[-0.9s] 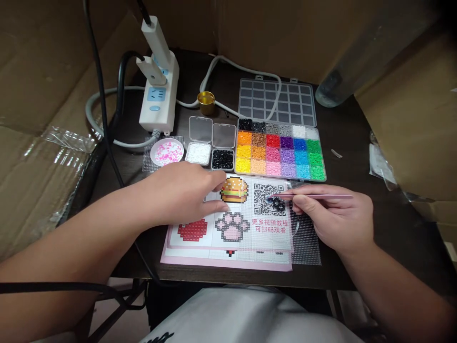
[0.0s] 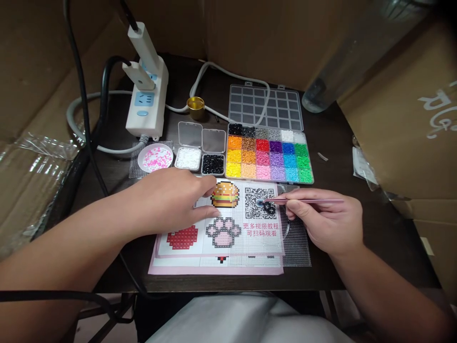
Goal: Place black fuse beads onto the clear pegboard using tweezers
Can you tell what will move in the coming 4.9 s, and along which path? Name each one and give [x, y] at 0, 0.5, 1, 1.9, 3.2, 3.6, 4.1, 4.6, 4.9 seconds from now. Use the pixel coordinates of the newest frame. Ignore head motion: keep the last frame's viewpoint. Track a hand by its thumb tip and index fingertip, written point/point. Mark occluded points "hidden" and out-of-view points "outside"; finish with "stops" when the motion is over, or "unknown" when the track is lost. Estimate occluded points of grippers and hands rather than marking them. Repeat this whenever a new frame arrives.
pink tweezers: [307, 201] [300, 203] [299, 203] [301, 202] [331, 190] [330, 188] [338, 205] [335, 224] [333, 226]
right hand: [284, 197]/[278, 201] [280, 200]/[272, 204] [280, 200]/[272, 203] [281, 199]/[276, 201] [319, 186]/[316, 182] [320, 185]/[314, 180] [316, 199]/[312, 208] [315, 217]/[309, 222] [312, 220]/[305, 224]

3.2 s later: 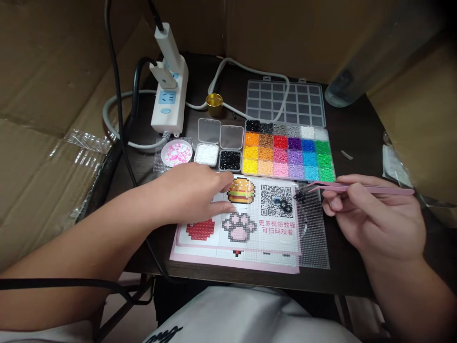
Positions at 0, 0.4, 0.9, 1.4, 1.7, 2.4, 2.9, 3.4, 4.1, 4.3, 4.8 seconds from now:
pink tweezers: [359, 189] [358, 186] [366, 205] [360, 225] [358, 227] [360, 226] [364, 224] [362, 225] [362, 225] [363, 224] [368, 222]
left hand: [231, 207]/[220, 192] [229, 205]/[217, 192] [228, 203]/[217, 192] [225, 200]/[217, 190] [226, 201]/[217, 190] [227, 202]/[216, 191] stops
right hand: [345, 184]/[342, 180] [347, 182]/[339, 177] [340, 198]/[334, 207] [337, 217]/[330, 221] [333, 220]/[325, 223] [333, 219]/[327, 222] [336, 217]/[334, 224] [338, 219]/[335, 226] [337, 218]/[336, 227] [339, 217]/[335, 226] [344, 214]/[340, 226]

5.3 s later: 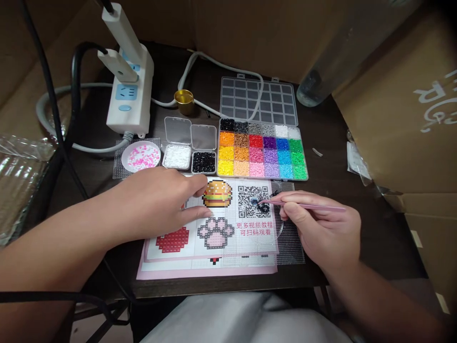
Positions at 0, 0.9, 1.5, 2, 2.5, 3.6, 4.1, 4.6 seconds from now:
pink tweezers: [305, 206] [298, 210] [297, 209] [296, 208] [294, 208] [295, 208] [321, 198] [313, 198]
right hand: [284, 200]/[277, 216] [277, 204]/[270, 207] [277, 203]/[269, 208] [277, 203]/[266, 205] [274, 203]/[265, 206] [275, 201]/[265, 205] [305, 194]/[299, 205] [296, 194]/[288, 208]

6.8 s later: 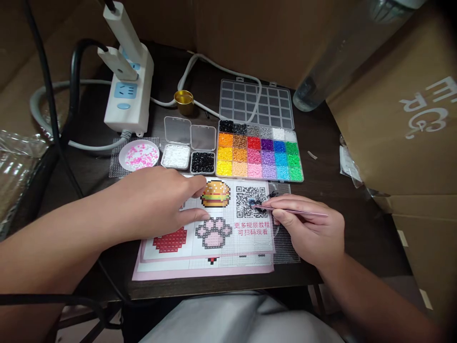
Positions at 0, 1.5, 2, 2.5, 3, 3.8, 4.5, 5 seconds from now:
pink tweezers: [293, 212] [297, 211] [309, 209] [306, 208] [306, 207] [303, 205] [303, 205] hidden
right hand: [274, 206]/[263, 210] [274, 207]/[268, 215] [285, 205]/[281, 204] [283, 203]/[279, 206] [283, 203]/[277, 208] [283, 202]/[277, 208] [283, 200]/[278, 212] unknown

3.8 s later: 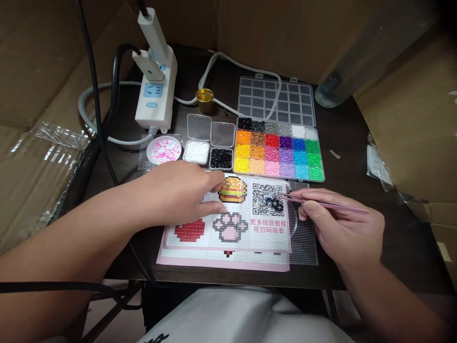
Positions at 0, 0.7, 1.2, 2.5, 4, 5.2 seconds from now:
pink tweezers: [325, 204] [324, 204] hidden [312, 210] [331, 199] [312, 205]
left hand: [221, 207]/[209, 194] [221, 207]/[208, 193] [217, 204]/[210, 192] [218, 205]/[208, 192] [216, 199]/[206, 191] [219, 205]/[211, 190]

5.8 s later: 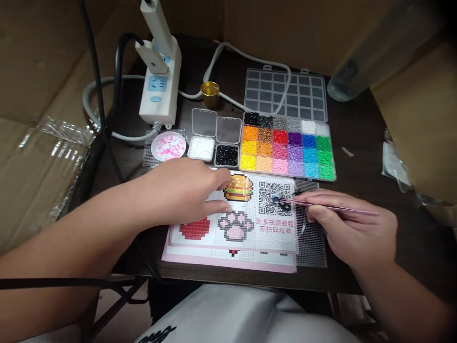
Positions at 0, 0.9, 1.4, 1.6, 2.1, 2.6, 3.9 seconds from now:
pink tweezers: [333, 208] [343, 202] [343, 201] [342, 201] [341, 201] [337, 200] [342, 194]
left hand: [225, 206]/[212, 189] [228, 214]/[213, 189] [228, 215]/[212, 189] [228, 215]/[213, 188] [224, 211]/[211, 188] stops
right hand: [303, 202]/[297, 202] [315, 196]/[310, 198] [316, 196]/[311, 198] [317, 195]/[311, 197] [316, 194]/[308, 197] [315, 194]/[306, 198] [322, 188]/[310, 190]

